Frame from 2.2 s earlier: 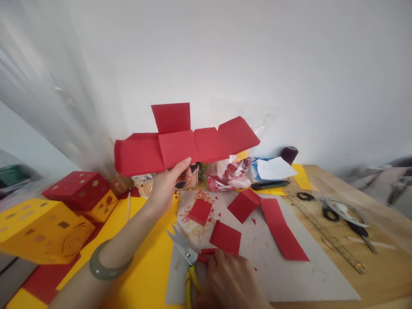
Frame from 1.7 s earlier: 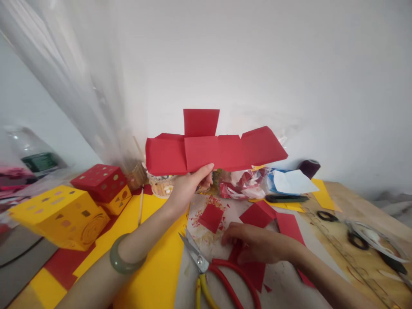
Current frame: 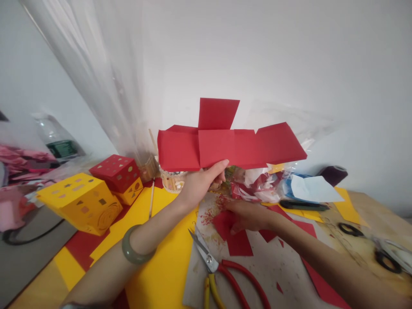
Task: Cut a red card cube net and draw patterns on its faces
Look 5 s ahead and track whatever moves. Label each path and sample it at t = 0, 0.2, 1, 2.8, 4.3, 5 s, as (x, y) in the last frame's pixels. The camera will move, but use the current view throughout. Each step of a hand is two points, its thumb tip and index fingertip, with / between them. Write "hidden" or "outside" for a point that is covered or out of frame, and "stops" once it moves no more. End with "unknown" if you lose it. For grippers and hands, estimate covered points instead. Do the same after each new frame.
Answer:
red card cube net: (217, 147) (213, 142) (187, 128) (192, 135) (203, 142) (209, 145)
long red card offcut: (307, 233) (307, 233) (307, 233) (347, 68) hidden hidden
left hand: (227, 160)/(222, 181) (221, 155)/(218, 174) (203, 140)/(199, 149) (207, 146)/(203, 158) (215, 153)/(215, 165) (219, 158)/(220, 167)
right hand: (228, 230)/(224, 217) (233, 229)/(233, 223) unknown

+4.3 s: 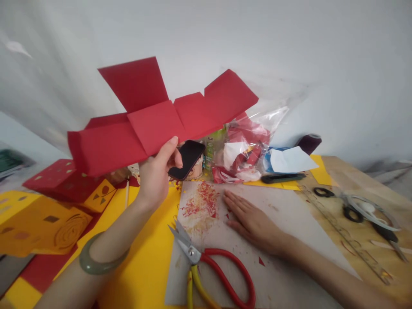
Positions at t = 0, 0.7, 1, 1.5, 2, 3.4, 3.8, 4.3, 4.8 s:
red card cube net: (156, 125) (165, 129) (167, 128) (167, 133) (190, 150) (177, 147) (153, 141) (161, 141) (172, 146)
tiny red card clippings: (228, 215) (239, 208) (239, 208) (223, 202) (236, 205) (238, 208) (238, 208) (238, 208) (234, 204)
left hand: (176, 138)/(177, 151) (183, 143)/(184, 153) (184, 143)/(186, 151) (188, 146)/(185, 163) (203, 163)/(199, 189) (193, 158)/(192, 184) (174, 149)/(180, 176) (180, 152)/(185, 177) (190, 157)/(192, 184)
right hand: (229, 220)/(224, 196) (243, 240)/(242, 194) (245, 209)/(242, 193) (228, 204)/(220, 205) (237, 207)/(233, 201) (248, 179)/(249, 186) (267, 81)/(254, 88) (247, 193)/(242, 194) (234, 207)/(231, 205)

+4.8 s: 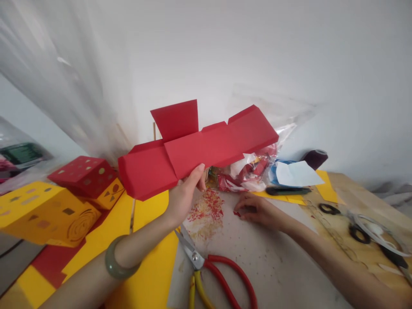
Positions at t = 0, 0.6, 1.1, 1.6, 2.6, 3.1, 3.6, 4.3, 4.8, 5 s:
red card cube net: (186, 154) (197, 159) (197, 159) (198, 158) (165, 143) (178, 145) (186, 155) (237, 253) (239, 241) (240, 241)
scissors with red and yellow handles: (198, 260) (198, 260) (198, 260) (198, 260) (198, 260) (199, 257) (200, 254) (391, 216) (342, 200) (344, 199)
tiny red card clippings: (238, 214) (233, 213) (234, 214) (226, 214) (276, 105) hidden hidden hidden hidden hidden
left hand: (201, 164)/(201, 190) (209, 170)/(205, 195) (209, 171)/(205, 196) (209, 169)/(206, 196) (180, 152)/(184, 177) (192, 156)/(192, 181) (208, 174)/(198, 196) (237, 277)/(218, 263) (246, 248)/(242, 226) (248, 252)/(252, 227)
right hand: (237, 216)/(234, 214) (231, 214)/(232, 213) (229, 213)/(230, 211) (222, 215)/(223, 215) (274, 116)/(262, 121) unknown

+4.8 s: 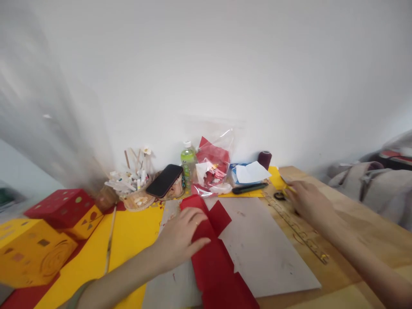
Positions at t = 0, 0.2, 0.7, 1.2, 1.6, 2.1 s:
red card cube net: (203, 233) (208, 236) (202, 229) (200, 225) (197, 226) (193, 225)
left hand: (207, 237)/(206, 221) (214, 244)/(217, 222) (178, 236)/(189, 225) (189, 248)/(203, 241) (187, 263)/(200, 264) outside/(182, 298)
right hand: (281, 194)/(279, 193) (232, 248)/(226, 226) (220, 271)/(217, 233) (247, 192)/(247, 186) (250, 190)/(249, 183) (252, 189)/(252, 184)

